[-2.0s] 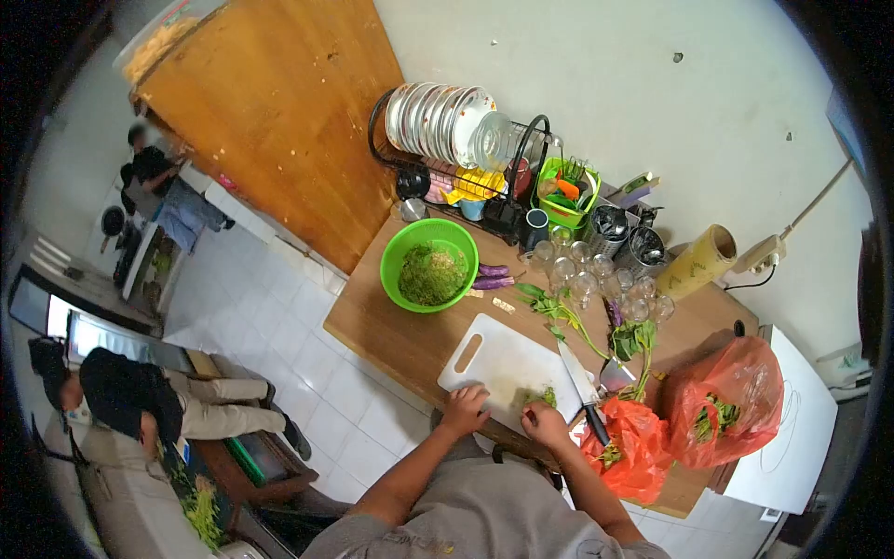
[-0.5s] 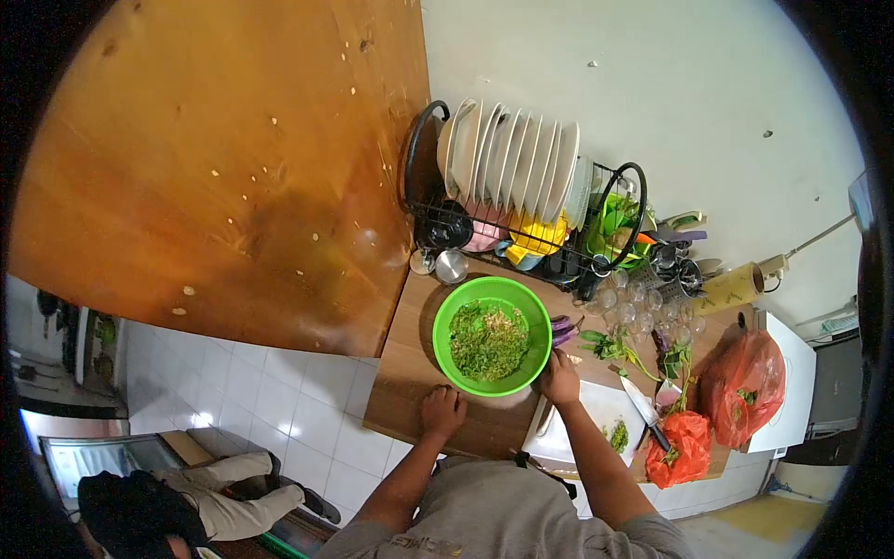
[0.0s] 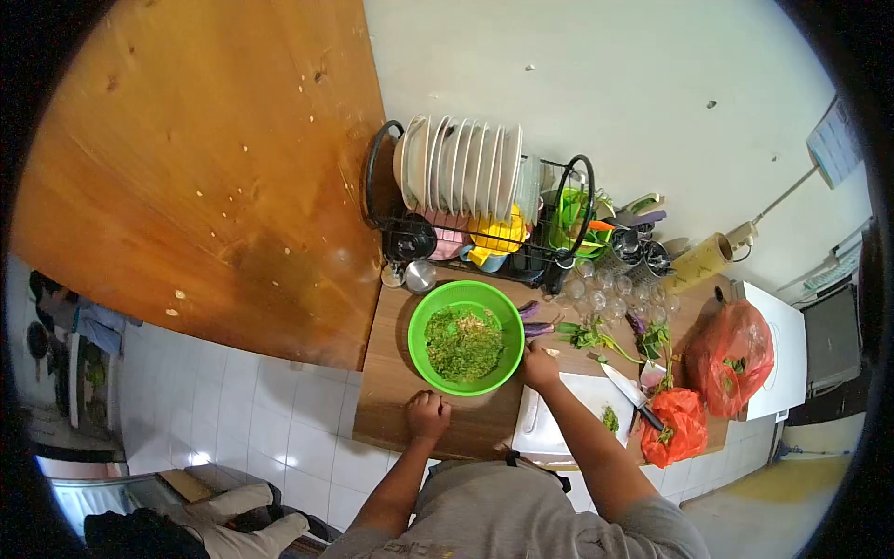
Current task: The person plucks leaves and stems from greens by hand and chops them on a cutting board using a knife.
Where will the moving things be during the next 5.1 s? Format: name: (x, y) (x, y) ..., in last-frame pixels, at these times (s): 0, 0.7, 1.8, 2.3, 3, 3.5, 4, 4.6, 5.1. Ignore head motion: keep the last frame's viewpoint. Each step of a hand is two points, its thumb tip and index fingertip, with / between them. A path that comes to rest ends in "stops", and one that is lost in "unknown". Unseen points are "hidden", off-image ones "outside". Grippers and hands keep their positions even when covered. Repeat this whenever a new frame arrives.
leafy green stalk: (592, 337) (592, 337) (592, 337) (592, 337) (592, 337) (597, 337) (620, 347) (602, 384) (615, 391)
small beige food piece: hidden (534, 375) (552, 410) (552, 405) (550, 352) stops
left hand: (443, 402)/(437, 402) (446, 401)/(439, 403) (449, 405)/(442, 408) (446, 400)/(439, 405) (459, 415)/(454, 422) (490, 434)/(485, 442) (601, 417)/(595, 418) (644, 415)/(638, 418) (653, 421)/(648, 422)
right hand: (523, 365)/(524, 351) (538, 381)/(542, 381) (559, 403)/(558, 403) (561, 400)/(559, 400) (614, 371)/(606, 373) (639, 366)/(639, 361) (654, 394)/(653, 390) (651, 424)/(649, 419) (651, 430)/(648, 428)

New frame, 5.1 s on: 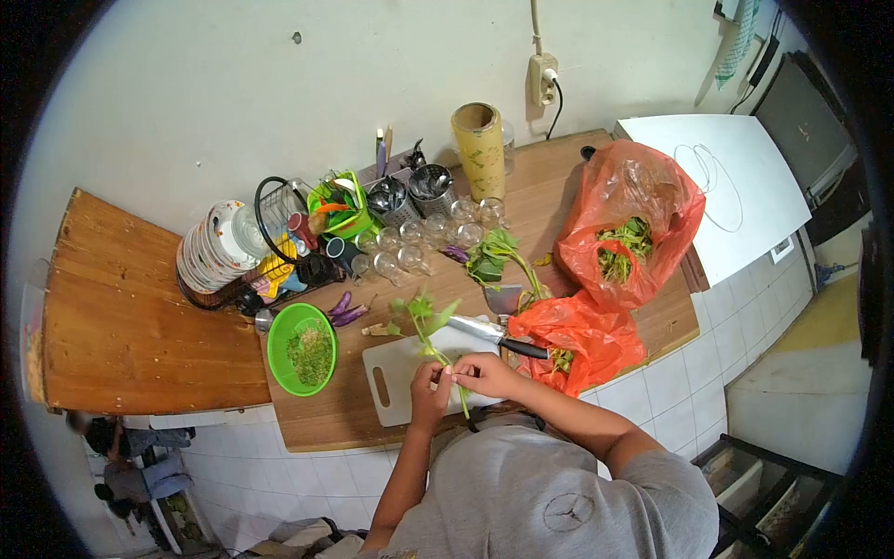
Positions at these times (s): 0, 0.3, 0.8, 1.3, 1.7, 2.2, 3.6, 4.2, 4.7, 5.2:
leafy green stalk: (432, 342) (438, 337) (445, 333) (439, 329) (431, 340) (395, 298) stops
short green stem piece: hidden hidden hidden hidden (526, 271) (467, 355) hidden hidden (383, 409) (389, 407)
left hand: (449, 369)/(447, 371) (451, 367)/(450, 368) (456, 374)/(454, 370) (460, 376)/(455, 364) (442, 373)/(436, 368) (448, 334)/(448, 330) (416, 413)/(428, 417) (383, 410)/(393, 413) (378, 412)/(380, 412) (383, 409)/(386, 405)
right hand: (454, 380)/(456, 377) (457, 370)/(458, 373) (459, 373)/(458, 373) (459, 367)/(462, 369) (517, 290)/(517, 295) (484, 365)/(483, 364) (417, 419)/(419, 413) (388, 412)/(390, 407) (384, 402)/(385, 400) (394, 401)/(395, 396)

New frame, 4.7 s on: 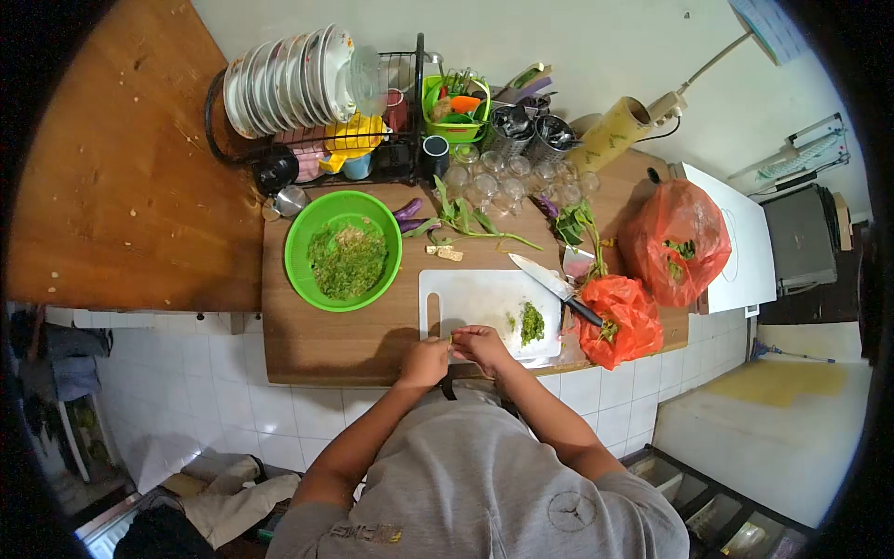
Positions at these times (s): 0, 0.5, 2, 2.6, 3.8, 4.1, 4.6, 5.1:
left hand: (446, 348)/(445, 348) (458, 345)/(459, 340) (445, 335)/(447, 334) (445, 336)/(450, 338) (451, 343)/(455, 342) (440, 342)/(445, 342) (434, 335)/(440, 334) (433, 334)/(438, 332)

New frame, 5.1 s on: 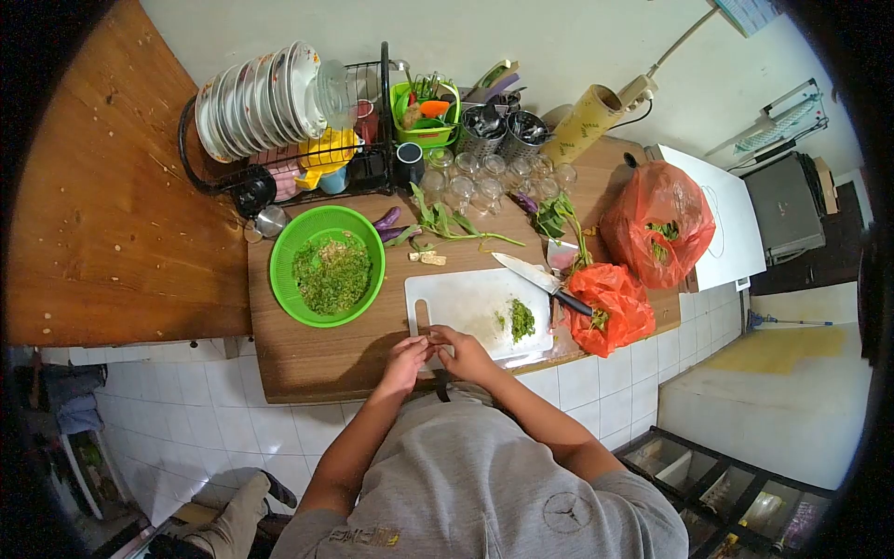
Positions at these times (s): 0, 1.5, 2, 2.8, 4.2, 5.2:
black-handled kitchen knife: (545, 284) (545, 284) (543, 272) (545, 272) (524, 290) (492, 323)
short green stem piece: hidden (444, 353) (431, 351) (432, 350) (427, 359) (440, 353)
left hand: (423, 340)/(428, 338) (447, 354)/(448, 351) (434, 355)/(434, 351) (434, 354)/(433, 351) (429, 362)/(427, 358) (441, 355)/(440, 351)
right hand: (437, 352)/(431, 334) (552, 310)/(556, 294) (561, 294)/(565, 276) (563, 296)/(567, 278) (535, 321)/(542, 309) (508, 354)/(510, 348)

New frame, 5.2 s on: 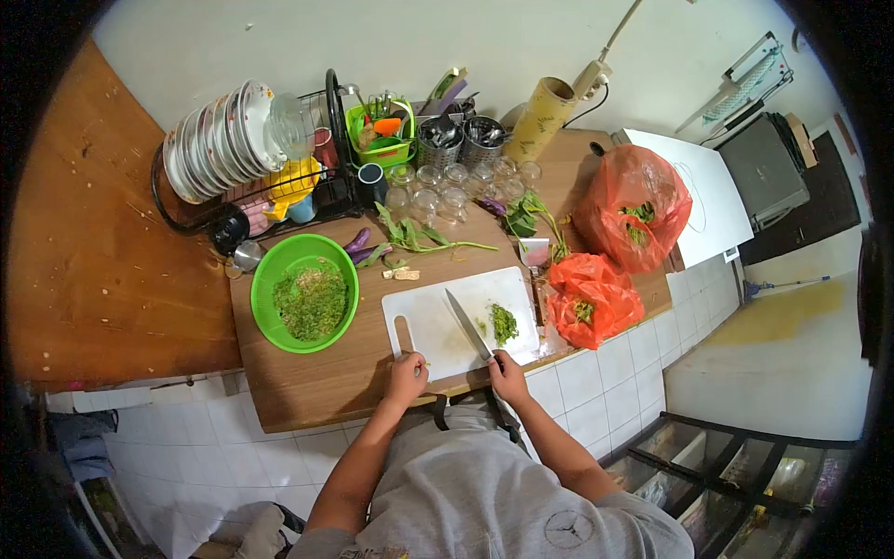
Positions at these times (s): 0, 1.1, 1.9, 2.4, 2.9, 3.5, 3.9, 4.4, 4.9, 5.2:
short green stem piece: (423, 366) (473, 342) hidden hidden hidden hidden hidden hidden hidden hidden
left hand: (424, 368)/(422, 364) (468, 345)/(470, 337) stops

